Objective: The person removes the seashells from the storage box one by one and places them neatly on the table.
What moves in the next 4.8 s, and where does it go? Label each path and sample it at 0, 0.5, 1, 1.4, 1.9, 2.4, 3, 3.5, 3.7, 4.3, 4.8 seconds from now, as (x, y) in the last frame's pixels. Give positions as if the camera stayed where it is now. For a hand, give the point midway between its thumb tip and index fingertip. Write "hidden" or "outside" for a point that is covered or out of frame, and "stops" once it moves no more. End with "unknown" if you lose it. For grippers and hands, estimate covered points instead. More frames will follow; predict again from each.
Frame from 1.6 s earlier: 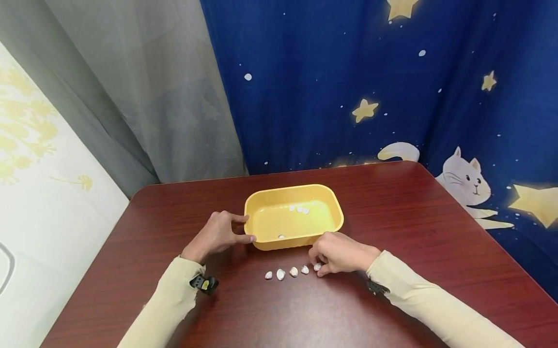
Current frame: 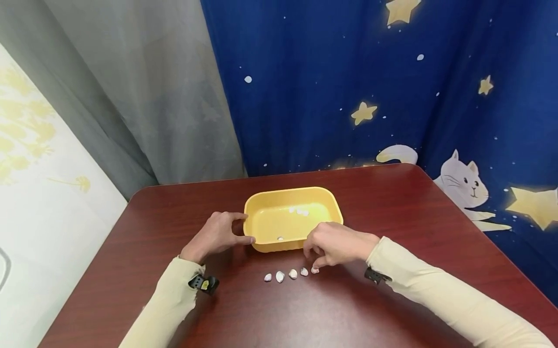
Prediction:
small white seashell: (291, 210) (291, 210) (291, 210) (291, 210) (291, 214) (290, 213) (289, 211) (290, 219) (291, 224) (291, 249) (278, 282)
right hand: (307, 264) (299, 225) (285, 211) (284, 211) (287, 214) (290, 212) (286, 211) (284, 222) (285, 226) (288, 251) (273, 286)

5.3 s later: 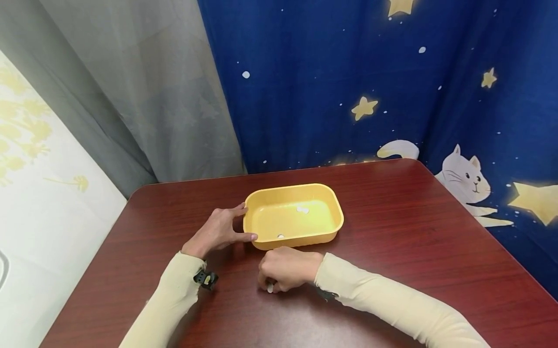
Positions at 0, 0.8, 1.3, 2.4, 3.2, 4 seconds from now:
right hand: (268, 292) (269, 290) (272, 264) (289, 207) (295, 211) (298, 212)

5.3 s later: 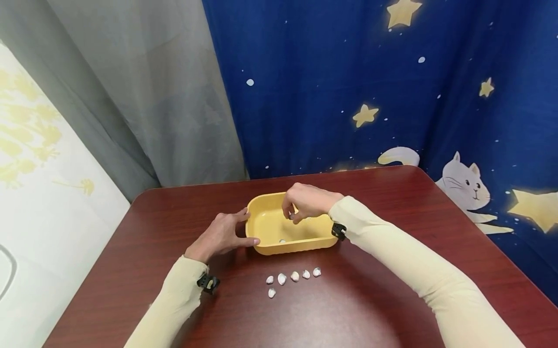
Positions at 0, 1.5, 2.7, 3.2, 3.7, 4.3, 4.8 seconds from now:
purple-tinted white seashell: (292, 217) (285, 279) (283, 292) stops
right hand: (286, 221) (281, 286) (278, 299) (285, 281) (295, 241) (292, 209) (298, 209)

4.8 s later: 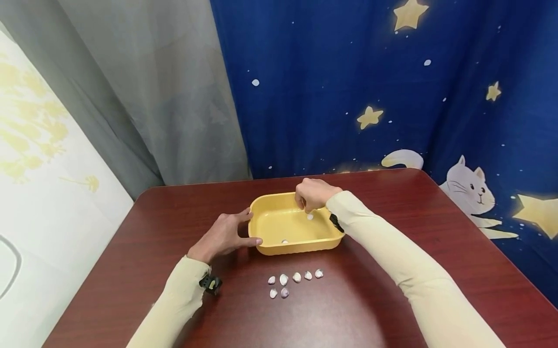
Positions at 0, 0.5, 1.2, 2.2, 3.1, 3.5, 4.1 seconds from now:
small white seashell: (310, 217) (310, 217) (309, 218) hidden (299, 213) (300, 226) (302, 259)
right hand: (301, 211) (305, 217) (305, 216) (297, 214) (295, 213) (297, 226) (297, 258)

